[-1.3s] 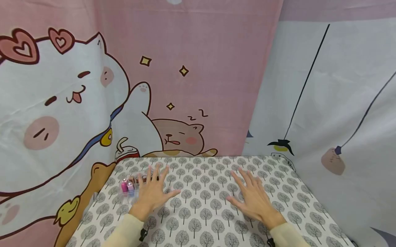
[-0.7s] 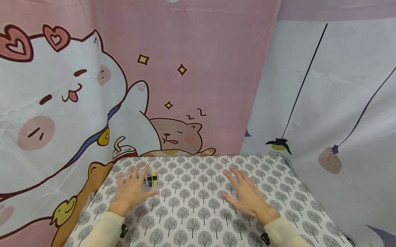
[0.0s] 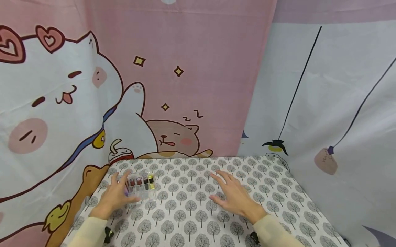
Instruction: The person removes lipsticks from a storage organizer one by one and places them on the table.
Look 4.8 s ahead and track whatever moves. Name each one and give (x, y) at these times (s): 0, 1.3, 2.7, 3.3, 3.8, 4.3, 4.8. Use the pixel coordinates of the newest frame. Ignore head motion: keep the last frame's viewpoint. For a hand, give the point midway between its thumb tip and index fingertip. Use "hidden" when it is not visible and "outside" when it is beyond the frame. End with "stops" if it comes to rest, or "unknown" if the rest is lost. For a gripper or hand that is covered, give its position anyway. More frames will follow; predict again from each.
clear plastic lipstick organizer: (137, 187) (151, 187) (176, 189) (187, 192) (195, 193) (201, 194) (202, 194)
pink and blue gradient lipstick: (127, 190) (139, 190) (165, 192) (176, 194) (184, 195) (192, 196) (192, 196)
hot pink lipstick: hidden (134, 190) (159, 191) (170, 192) (178, 193) (185, 194) (185, 194)
gold and black lipstick: (152, 183) (165, 182) (190, 184) (202, 187) (210, 189) (217, 189) (218, 189)
left hand: (138, 185) (145, 187) (170, 187) (181, 189) (187, 191) (193, 193) (194, 193)
right hand: (214, 185) (199, 186) (190, 184) (200, 186) (210, 189) (217, 190) (217, 190)

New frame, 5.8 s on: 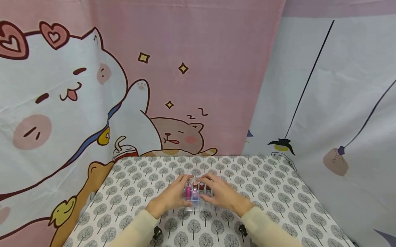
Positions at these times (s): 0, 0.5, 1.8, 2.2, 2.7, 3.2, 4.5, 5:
pink and blue gradient lipstick: (196, 195) (196, 195) (196, 196) (196, 194) (201, 188) (210, 179) (235, 178) (233, 184)
right hand: (203, 189) (199, 190) (200, 193) (200, 190) (206, 184) (215, 176) (240, 172) (239, 178)

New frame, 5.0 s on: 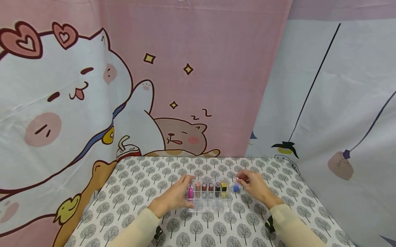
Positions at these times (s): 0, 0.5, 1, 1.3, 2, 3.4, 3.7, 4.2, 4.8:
right hand: (241, 180) (241, 181) (239, 176) (231, 177) (206, 190) (194, 196) (194, 196) (195, 194) (200, 189)

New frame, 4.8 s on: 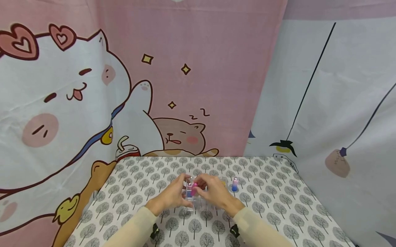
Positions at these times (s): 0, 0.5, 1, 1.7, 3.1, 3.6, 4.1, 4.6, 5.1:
hot pink lipstick: (194, 189) (202, 183) (214, 177) (232, 171) (244, 178) (243, 181) (242, 184) stops
right hand: (199, 188) (206, 181) (219, 175) (237, 168) (249, 175) (248, 179) stops

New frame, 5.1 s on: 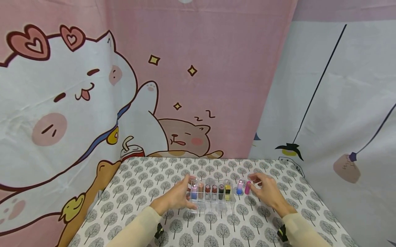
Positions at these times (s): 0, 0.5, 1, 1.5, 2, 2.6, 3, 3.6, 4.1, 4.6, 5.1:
gold and black lipstick: (228, 192) (228, 192) (228, 192) (228, 192) (228, 192) (228, 193) (228, 192) (228, 191) (229, 189) (229, 184) (236, 175)
right hand: (254, 182) (248, 181) (236, 189) (233, 190) (232, 192) (231, 191) (230, 190) (231, 188) (232, 184) (233, 180) (241, 171)

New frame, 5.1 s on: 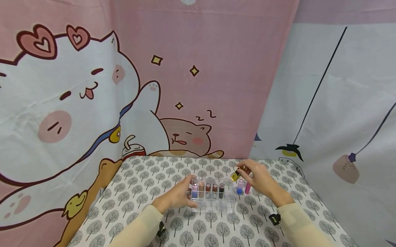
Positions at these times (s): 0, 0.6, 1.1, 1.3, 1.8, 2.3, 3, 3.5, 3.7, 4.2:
gold and black lipstick: (237, 174) (253, 171) (259, 177) (259, 181) (257, 187) stops
right hand: (242, 170) (257, 166) (261, 172) (261, 176) (259, 183) (258, 183) (254, 178) (238, 183) (232, 185) (227, 187)

